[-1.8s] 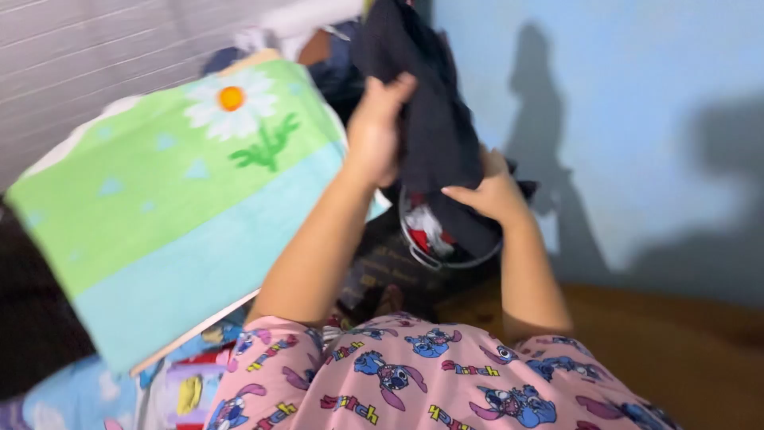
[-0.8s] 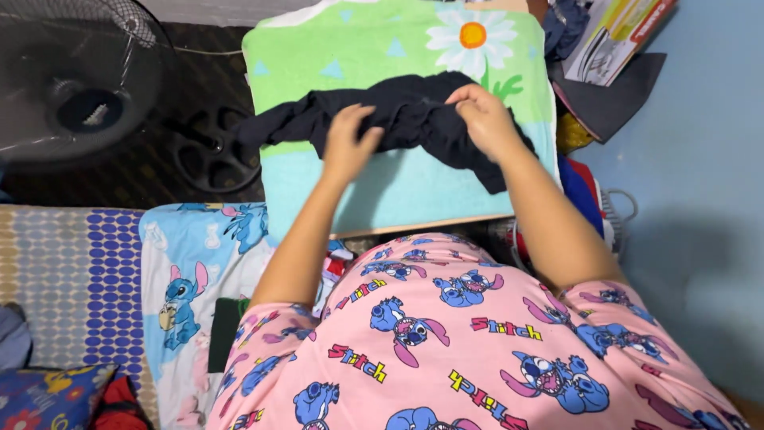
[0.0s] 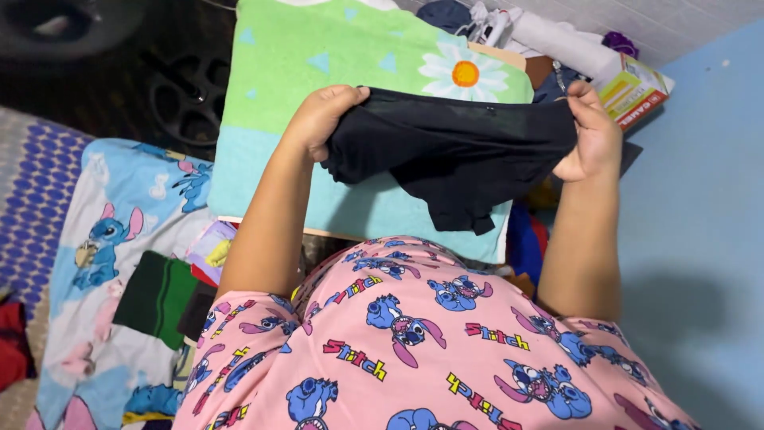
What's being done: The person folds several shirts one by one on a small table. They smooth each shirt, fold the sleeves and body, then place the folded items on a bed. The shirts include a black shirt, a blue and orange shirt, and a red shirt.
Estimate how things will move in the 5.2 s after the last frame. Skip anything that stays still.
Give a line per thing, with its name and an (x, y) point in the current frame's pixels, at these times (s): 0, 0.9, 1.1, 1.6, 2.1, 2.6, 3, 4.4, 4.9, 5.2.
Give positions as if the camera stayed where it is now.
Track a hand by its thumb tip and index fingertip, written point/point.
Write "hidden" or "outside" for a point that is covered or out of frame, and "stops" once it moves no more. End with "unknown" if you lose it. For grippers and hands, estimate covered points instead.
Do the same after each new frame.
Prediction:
black shirt: (451, 143) (407, 143) (441, 144) (473, 142) (403, 139) (348, 131) (395, 137) outside (417, 69) (410, 91)
left hand: (364, 87)/(360, 105) (305, 104)/(316, 79) (334, 115)/(329, 101) (386, 128)/(381, 110) (382, 100)/(386, 65) (149, 101)/(137, 86) (210, 102)/(213, 112) outside (275, 143)/(272, 129) (286, 121)/(280, 112)
right hand: (570, 99)/(575, 91) (477, 159)/(486, 138) (521, 129)/(518, 111) (571, 116)/(583, 109) (416, 156)/(431, 121) (582, 99)/(574, 91) (595, 105)/(588, 91) (656, 28)/(673, 2) (556, 163)/(538, 149) (542, 146)/(538, 130)

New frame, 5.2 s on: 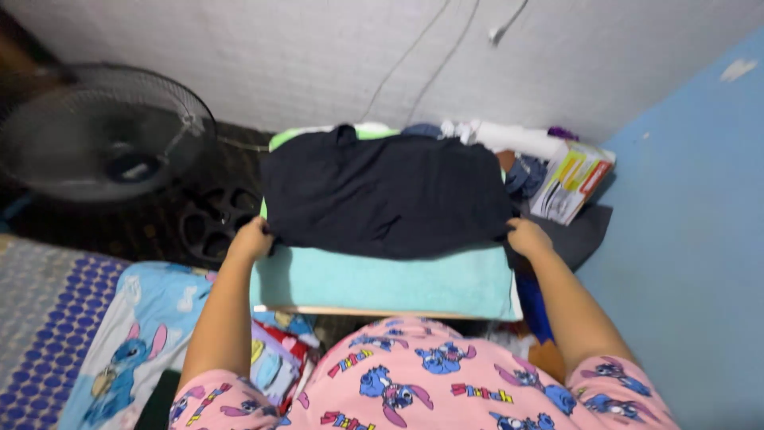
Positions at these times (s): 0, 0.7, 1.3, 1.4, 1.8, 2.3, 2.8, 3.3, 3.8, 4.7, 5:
black shirt: (386, 193) (381, 171) (377, 218) (379, 226) (392, 231) (403, 240) (401, 235) (389, 223) (393, 222) (383, 222) (395, 241)
left hand: (273, 231)/(268, 223) (198, 213)/(222, 197) (217, 307)/(241, 294) (226, 320)/(246, 307) (340, 284)/(326, 273) (342, 265)/(332, 275) (339, 198)/(333, 180) (341, 170)/(344, 162) (321, 166)/(321, 153) (336, 183)/(314, 166) (305, 188)/(287, 165)
right hand: (513, 230)/(507, 216) (543, 236)/(533, 216) (533, 296)/(518, 290) (529, 311)/(514, 306) (444, 286)/(445, 264) (457, 263)/(467, 238) (456, 182)/(464, 163) (421, 166)/(413, 145) (432, 175)/(434, 167) (392, 192)/(393, 171) (480, 182)/(499, 166)

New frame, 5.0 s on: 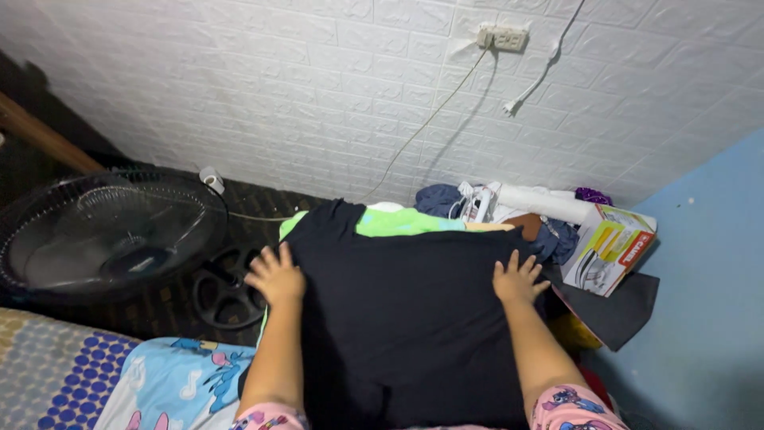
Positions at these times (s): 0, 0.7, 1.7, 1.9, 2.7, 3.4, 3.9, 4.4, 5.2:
black shirt: (400, 325) (393, 259) (369, 262) (368, 258) (376, 243) (379, 250) (373, 252) (372, 265) (377, 256)
left hand: (308, 265)/(291, 242) (317, 317)/(313, 294) (274, 315)/(266, 307) (260, 304)/(265, 295) (277, 300)/(259, 289) (246, 301)/(234, 291) (265, 276)/(260, 269) (272, 305)/(267, 304) (308, 299)/(305, 285)
right hand: (488, 261)/(508, 244) (498, 305)/(507, 281) (447, 332)/(440, 320) (489, 320)/(484, 314) (508, 274)/(513, 283) (511, 289)/(523, 288) (347, 254)/(346, 240) (323, 259)/(322, 250) (296, 282)/(298, 277)

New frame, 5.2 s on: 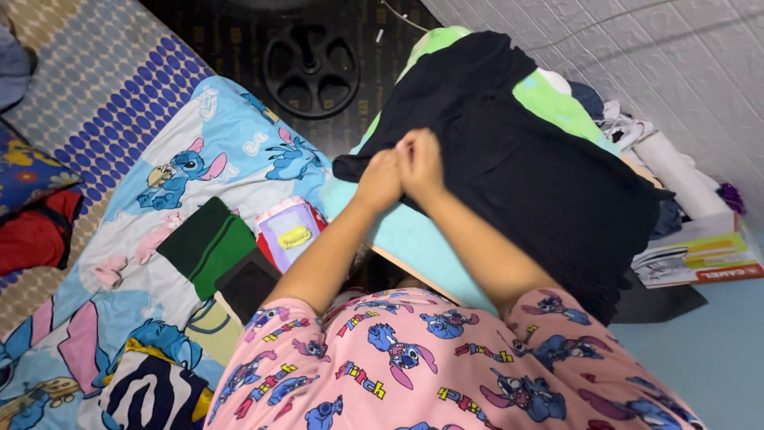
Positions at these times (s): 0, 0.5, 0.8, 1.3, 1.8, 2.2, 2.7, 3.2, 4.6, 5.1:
black shirt: (507, 167) (517, 166) (525, 173) (524, 171) (516, 174) (515, 174) (523, 165) (527, 172) (543, 178) (531, 182)
left hand: (403, 165)/(407, 148) (414, 180)/(397, 133) (419, 172)/(405, 125) (416, 126)/(406, 112) (396, 116)/(389, 110) (400, 118)/(392, 113) (399, 125)/(373, 122) (399, 139)/(389, 126) (453, 187)/(463, 161) (438, 190)/(424, 154)
right hand: (405, 143)/(410, 138) (438, 140)/(457, 109) (489, 227)/(500, 200) (591, 283)/(609, 270) (597, 280)/(611, 280) (608, 256)/(620, 259) (612, 260)/(623, 264) (630, 259)/(651, 264) (493, 146)/(495, 128) (450, 175)/(456, 165)

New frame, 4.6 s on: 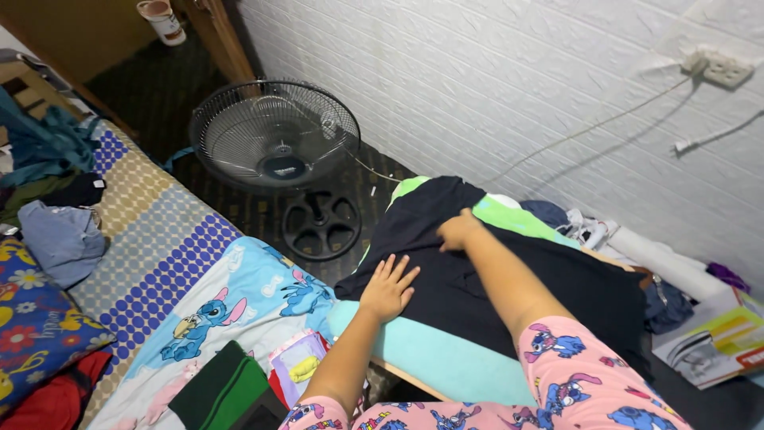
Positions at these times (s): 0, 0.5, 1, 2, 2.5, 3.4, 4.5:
black shirt: (489, 272) (477, 276) (473, 264) (474, 258) (476, 261) (478, 298) (468, 282)
left hand: (413, 291)/(416, 266) (401, 296)/(384, 266) (367, 238)/(360, 228) (396, 253)/(398, 238) (385, 225)/(370, 202) (373, 202)/(362, 202) (364, 210)/(363, 204)
right hand: (441, 251)/(441, 237) (404, 279)/(405, 269) (392, 282)/(386, 266) (416, 263)/(428, 248) (569, 302)/(594, 289) (636, 290)/(649, 281) (640, 319)/(636, 314)

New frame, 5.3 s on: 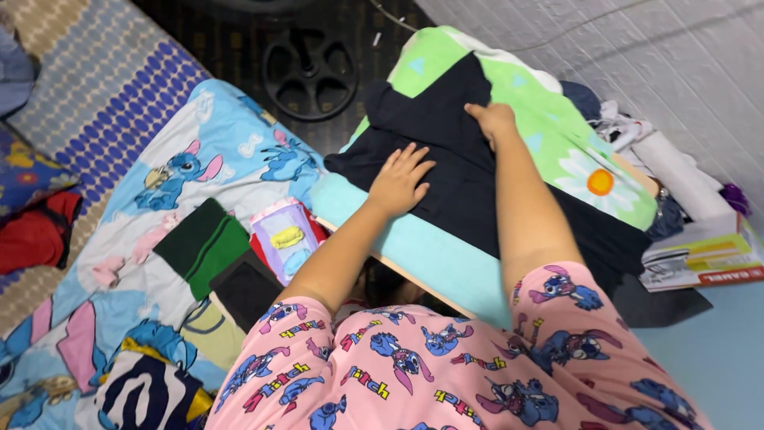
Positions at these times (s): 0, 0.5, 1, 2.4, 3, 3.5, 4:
black shirt: (472, 179) (488, 193) (488, 203) (479, 199) (472, 201) (479, 203) (469, 201)
left hand: (425, 187)/(430, 164) (402, 160)/(408, 145) (398, 148)/(390, 153) (392, 133)/(381, 117) (391, 127)/(388, 108) (368, 93)/(360, 94) (346, 84)/(354, 88)
right hand: (464, 104)/(473, 114) (447, 206)/(427, 190) (447, 151)/(447, 152) (417, 132)/(422, 123) (413, 120)/(414, 119) (516, 166)/(520, 163) (566, 202)/(575, 200)

